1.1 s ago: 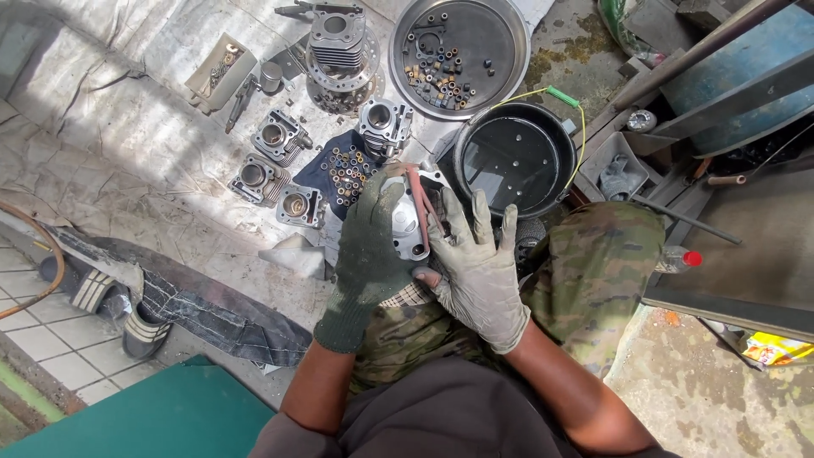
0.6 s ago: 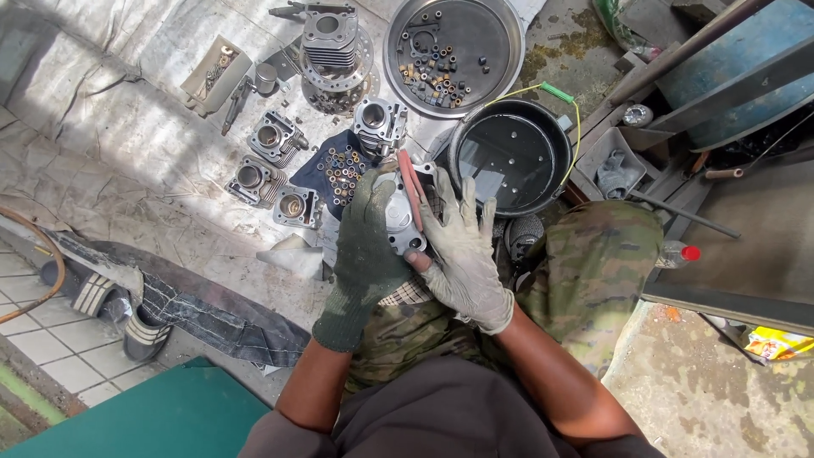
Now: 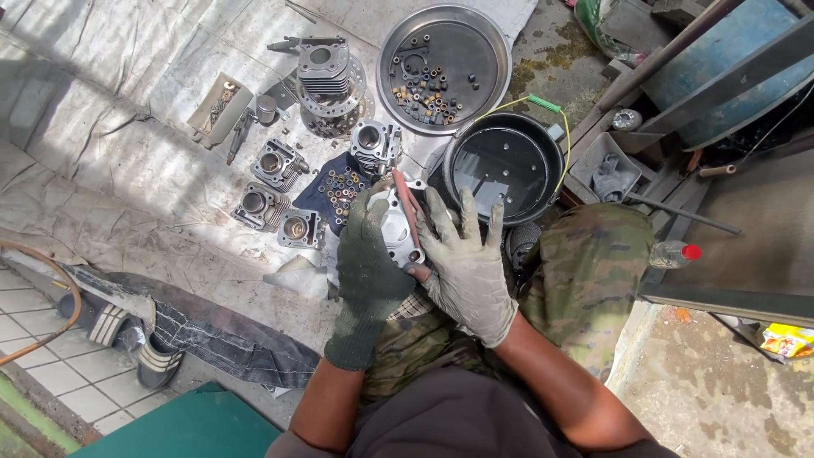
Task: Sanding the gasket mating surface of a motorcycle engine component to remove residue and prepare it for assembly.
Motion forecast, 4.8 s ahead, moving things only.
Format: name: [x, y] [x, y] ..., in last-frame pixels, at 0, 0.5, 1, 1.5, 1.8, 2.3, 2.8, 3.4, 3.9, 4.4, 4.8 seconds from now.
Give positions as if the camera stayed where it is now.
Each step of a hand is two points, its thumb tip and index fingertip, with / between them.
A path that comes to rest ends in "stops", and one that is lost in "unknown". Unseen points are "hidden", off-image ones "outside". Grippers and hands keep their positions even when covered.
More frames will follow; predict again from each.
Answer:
silver metal engine cover: [398, 229] [399, 231] [396, 236] [404, 230] [395, 235] [402, 234] [410, 240] [397, 240] [392, 236] [399, 232] [401, 230]
folded reddish sandpaper: [408, 206] [414, 215] [394, 188] [409, 194] [394, 193] [415, 208] [400, 187] [424, 207] [435, 215] [412, 200] [419, 201]
left hand: [415, 233]/[385, 185] [414, 237]/[390, 194] [416, 245]/[392, 193] [424, 244]/[397, 191] [421, 256]/[378, 195] [443, 266]/[404, 198] [420, 248]/[411, 209] [433, 249]/[364, 207] [416, 238]/[379, 204] [421, 230]/[385, 188] [437, 235]/[396, 184]
right hand: [402, 268]/[408, 213] [404, 275]/[411, 217] [390, 254]/[400, 194] [403, 267]/[411, 206] [389, 261]/[398, 199] [405, 280]/[414, 213] [403, 204]/[398, 186] [421, 224]/[419, 202] [445, 247]/[445, 220] [403, 263]/[411, 207] [404, 276]/[419, 218]

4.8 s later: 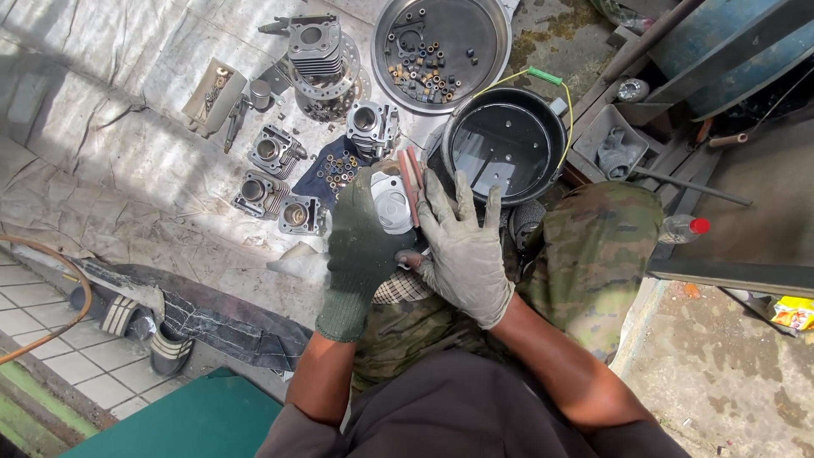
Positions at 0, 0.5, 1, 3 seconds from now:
silver metal engine cover: [394, 214] [402, 215] [398, 214] [308, 246]
folded reddish sandpaper: [412, 183] [432, 180] [420, 194] hidden
left hand: [431, 217]/[387, 167] [421, 209]/[390, 159] [420, 185]/[384, 155] [341, 256]/[276, 206]
right hand: [399, 260]/[413, 201] [428, 209]/[438, 189] [426, 209]/[428, 201] outside/[454, 411]

